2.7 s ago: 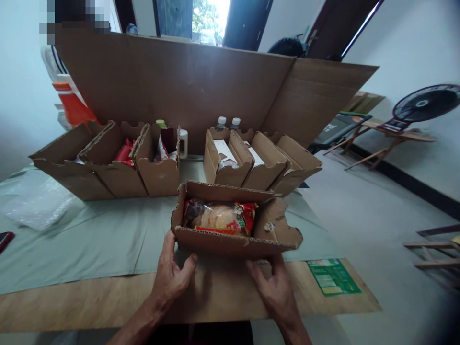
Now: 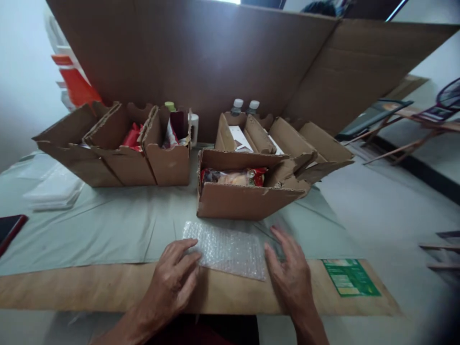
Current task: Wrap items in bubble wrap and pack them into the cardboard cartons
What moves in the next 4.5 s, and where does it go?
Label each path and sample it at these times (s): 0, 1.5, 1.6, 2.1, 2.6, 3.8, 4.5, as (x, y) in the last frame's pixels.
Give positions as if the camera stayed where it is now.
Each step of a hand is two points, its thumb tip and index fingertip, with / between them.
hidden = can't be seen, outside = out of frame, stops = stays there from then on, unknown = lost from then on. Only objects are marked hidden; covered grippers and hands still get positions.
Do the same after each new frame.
short bubble wrap sheet: (224, 249) (223, 285) (222, 283) (218, 300) (214, 256) (216, 243) (217, 290)
left hand: (190, 265)/(203, 258) (186, 251)/(191, 245) (194, 245)/(201, 230) (177, 331)/(202, 290) (197, 277)/(202, 259) (194, 266)/(194, 251) (217, 299)/(219, 287)
right hand: (262, 243)/(262, 228) (252, 285)/(247, 262) (248, 302)/(241, 276) (236, 308)/(227, 309) (241, 299)/(232, 281) (225, 265)/(219, 256) (227, 292)/(227, 281)

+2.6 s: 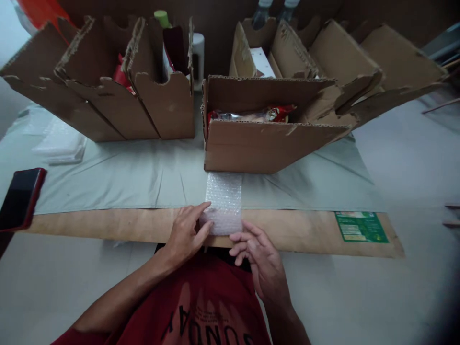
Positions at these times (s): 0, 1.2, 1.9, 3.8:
short bubble wrap sheet: (224, 204) (226, 194) (225, 231) (290, 136)
left hand: (206, 221)/(211, 206) (203, 212)/(203, 200) (225, 238)/(227, 229) (201, 187)/(201, 166)
right hand: (248, 239)/(240, 225) (234, 213)/(228, 205) (235, 233)/(235, 224) (417, 103)/(405, 94)

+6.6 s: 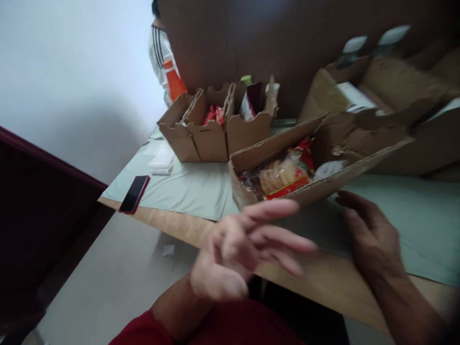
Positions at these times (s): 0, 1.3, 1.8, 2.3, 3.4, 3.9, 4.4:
cardboard carton with biscuit packet: (302, 172) (270, 174) (287, 172) (285, 153) (292, 98) stops
cardboard carton with red and white pouch: (250, 120) (250, 120) (250, 120) (250, 120) (250, 120) (250, 120) (243, 130)
left hand: (264, 267)/(244, 252) (247, 194)/(243, 188) (271, 216)/(267, 205) (273, 191)/(269, 189) (269, 165)/(269, 169) (246, 246)/(256, 235) (228, 229)/(235, 221)
right hand: (345, 204)/(340, 191) (336, 155)/(328, 140) (340, 166)/(320, 153) (329, 169)/(307, 169) (309, 179)/(299, 177) (285, 155)/(284, 142) (259, 138)/(255, 138)

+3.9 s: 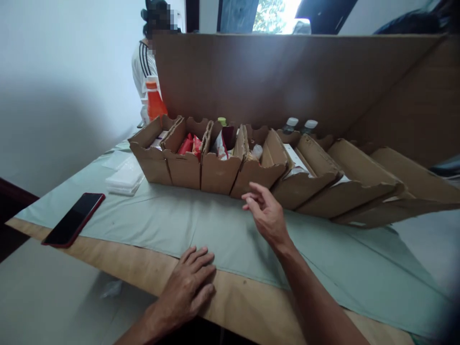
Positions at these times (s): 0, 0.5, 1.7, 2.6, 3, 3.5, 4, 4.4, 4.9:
cardboard carton with red and white pouch: (221, 161) (216, 166) (278, 210) (283, 207) stops
long bubble wrap sheet: (126, 176) (126, 176) (126, 176) (126, 176) (127, 175) (126, 206) (235, 285) (252, 289) (276, 314)
left hand: (207, 286)/(217, 272) (191, 268)/(199, 259) (233, 230)/(233, 211) (202, 231)/(205, 207) (117, 188)/(122, 180) (101, 206)/(106, 204) unknown
right hand: (248, 197)/(247, 183) (229, 177)/(225, 175) (300, 244)/(300, 234) unknown

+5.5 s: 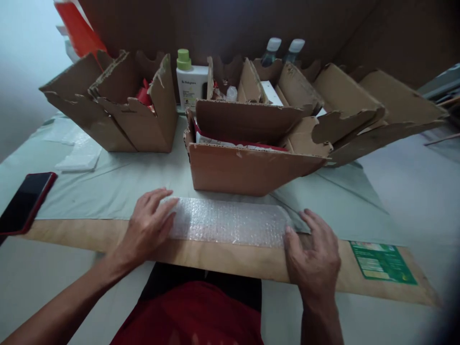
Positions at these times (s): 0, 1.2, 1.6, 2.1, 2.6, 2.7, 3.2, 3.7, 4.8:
long bubble wrap sheet: (229, 222) (224, 224) (189, 240) (169, 237) (170, 200) (171, 199) (166, 214) (169, 226) (210, 238)
left hand: (172, 211)/(181, 201) (165, 218)/(161, 218) (158, 176)/(154, 153) (131, 262)/(151, 234) (158, 219)/(155, 193) (157, 219)/(153, 193) (156, 236)/(161, 221) (153, 240)/(157, 223) (186, 236)/(186, 214)
right hand: (282, 225)/(292, 209) (276, 222)/(274, 222) (214, 288)/(215, 249) (193, 276)/(184, 265) (193, 242)/(183, 227) (190, 238)/(175, 227) (185, 239)/(179, 232) (185, 244)/(177, 232) (223, 245)/(221, 237)

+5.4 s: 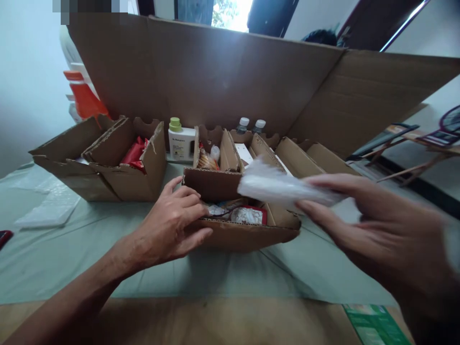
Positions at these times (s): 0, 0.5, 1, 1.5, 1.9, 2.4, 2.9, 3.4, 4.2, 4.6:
cardboard carton with red and white pouch: (237, 216) (237, 209) (234, 213) (230, 216) (227, 252) (227, 272) (173, 244) (192, 232) (179, 218) (173, 184)
long bubble wrap sheet: (280, 187) (216, 206) (220, 196) stops
left hand: (207, 226)/(208, 221) (209, 223)/(207, 220) (208, 217)/(208, 193) (193, 239)/(178, 206) (177, 301)/(166, 263) (177, 312)/(164, 257) (120, 263)/(111, 234) (146, 291)/(150, 233) (151, 276)/(151, 238) (149, 223)/(147, 223)
right hand: (282, 193)/(277, 180) (228, 198)/(227, 206) (256, 192)/(254, 188) (258, 237)/(261, 219) (254, 292)/(255, 258) (258, 314)/(259, 278) (233, 290)/(237, 258) (207, 289)/(212, 258) (200, 267)/(194, 256) (194, 245)/(191, 233)

